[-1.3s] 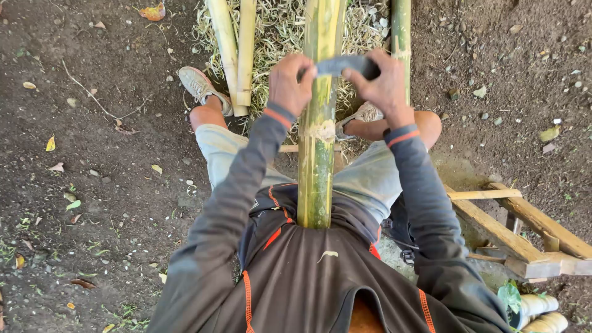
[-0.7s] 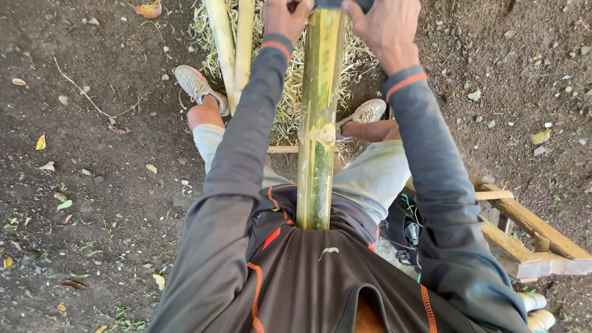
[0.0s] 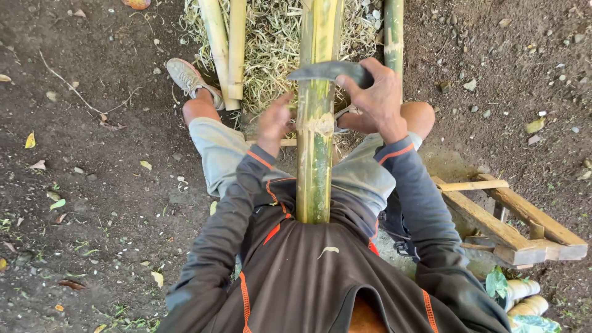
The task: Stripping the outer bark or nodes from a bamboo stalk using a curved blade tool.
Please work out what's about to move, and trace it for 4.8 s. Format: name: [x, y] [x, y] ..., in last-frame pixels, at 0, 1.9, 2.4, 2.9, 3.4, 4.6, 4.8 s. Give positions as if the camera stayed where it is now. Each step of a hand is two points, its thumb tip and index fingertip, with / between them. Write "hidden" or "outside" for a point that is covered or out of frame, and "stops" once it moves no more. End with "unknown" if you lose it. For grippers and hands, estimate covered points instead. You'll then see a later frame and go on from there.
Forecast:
curved sickle blade: [340, 70] outside [351, 75] [355, 13] [360, 4] outside [356, 4]
right hand: [339, 82]/[355, 75] [351, 3]/outside [344, 82]/[360, 71] [350, 25]/[371, 16] [355, 15]/outside outside [356, 17]/[375, 4]

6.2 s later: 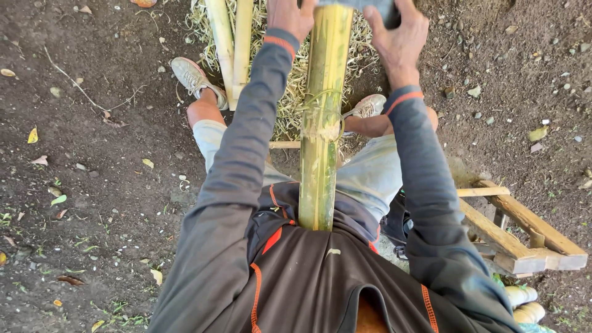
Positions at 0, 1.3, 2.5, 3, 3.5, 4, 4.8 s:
curved sickle blade: [368, 4] [361, 10] hidden [341, 111] [350, 63] [395, 10] [352, 87]

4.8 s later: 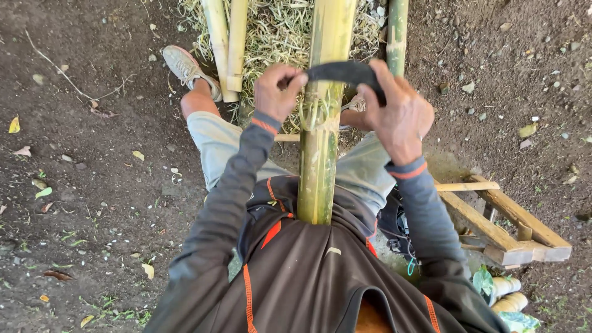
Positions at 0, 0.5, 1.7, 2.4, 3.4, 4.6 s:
curved sickle blade: [352, 72] [400, 2] [357, 67] [352, 108] [382, 63] [368, 63]
thick green partly peeled bamboo stalk: [322, 111] [322, 111] [322, 111] [322, 111] [347, 108] [340, 112]
right hand: [361, 87]/[374, 63] [387, 2]/outside [368, 85]/[383, 58] [369, 121]/[381, 97] [391, 93]/[414, 74] [377, 84]/[395, 66]

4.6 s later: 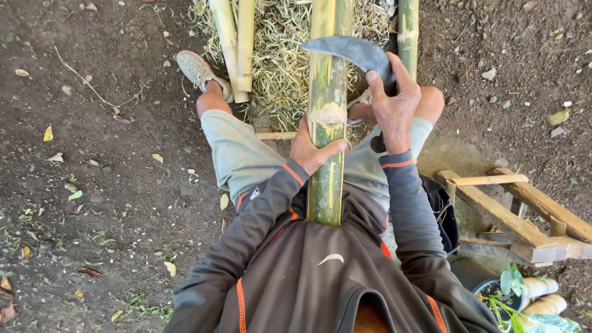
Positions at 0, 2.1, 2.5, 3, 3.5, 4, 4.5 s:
curved sickle blade: [361, 53] [387, 3] [352, 66] [351, 38] [350, 75] [348, 57] [372, 51]
right hand: [370, 74]/[389, 53] [374, 6]/outside [362, 80]/[375, 57] [359, 54]/[375, 29] [358, 88]/[370, 66] [362, 75]/[376, 48] [383, 63]/[408, 54]

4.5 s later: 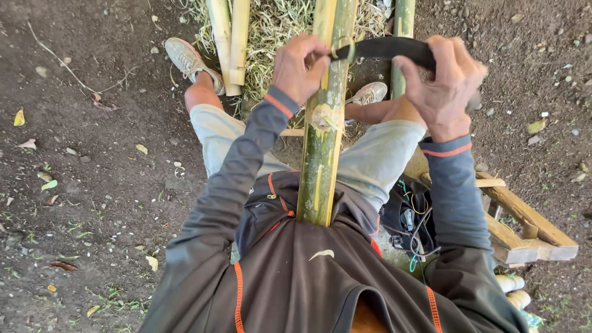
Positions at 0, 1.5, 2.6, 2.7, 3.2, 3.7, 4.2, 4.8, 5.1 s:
curved sickle blade: [388, 47] outside [414, 3] [410, 5] [375, 68] outside outside [375, 76] [377, 56]
right hand: [399, 60]/[425, 52] [396, 4]/outside outside [391, 5]/outside [381, 78]/[405, 64] [380, 13]/[403, 12] unknown

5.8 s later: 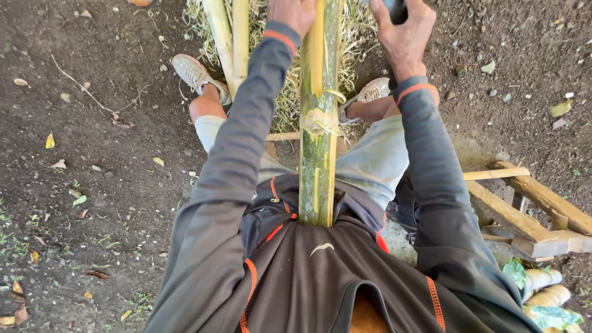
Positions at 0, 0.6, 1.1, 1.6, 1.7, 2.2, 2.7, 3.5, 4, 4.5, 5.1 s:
curved sickle blade: [393, 7] [367, 34] [357, 100] [350, 92] [348, 99] outside outside [350, 68] outside outside [354, 71]
right hand: [374, 6]/outside [369, 52]/[388, 40] [361, 111]/[379, 101] [358, 104]/[377, 90] [356, 108]/[371, 100] outside outside [356, 81]/[365, 76] outside outside [359, 83]/[373, 72]

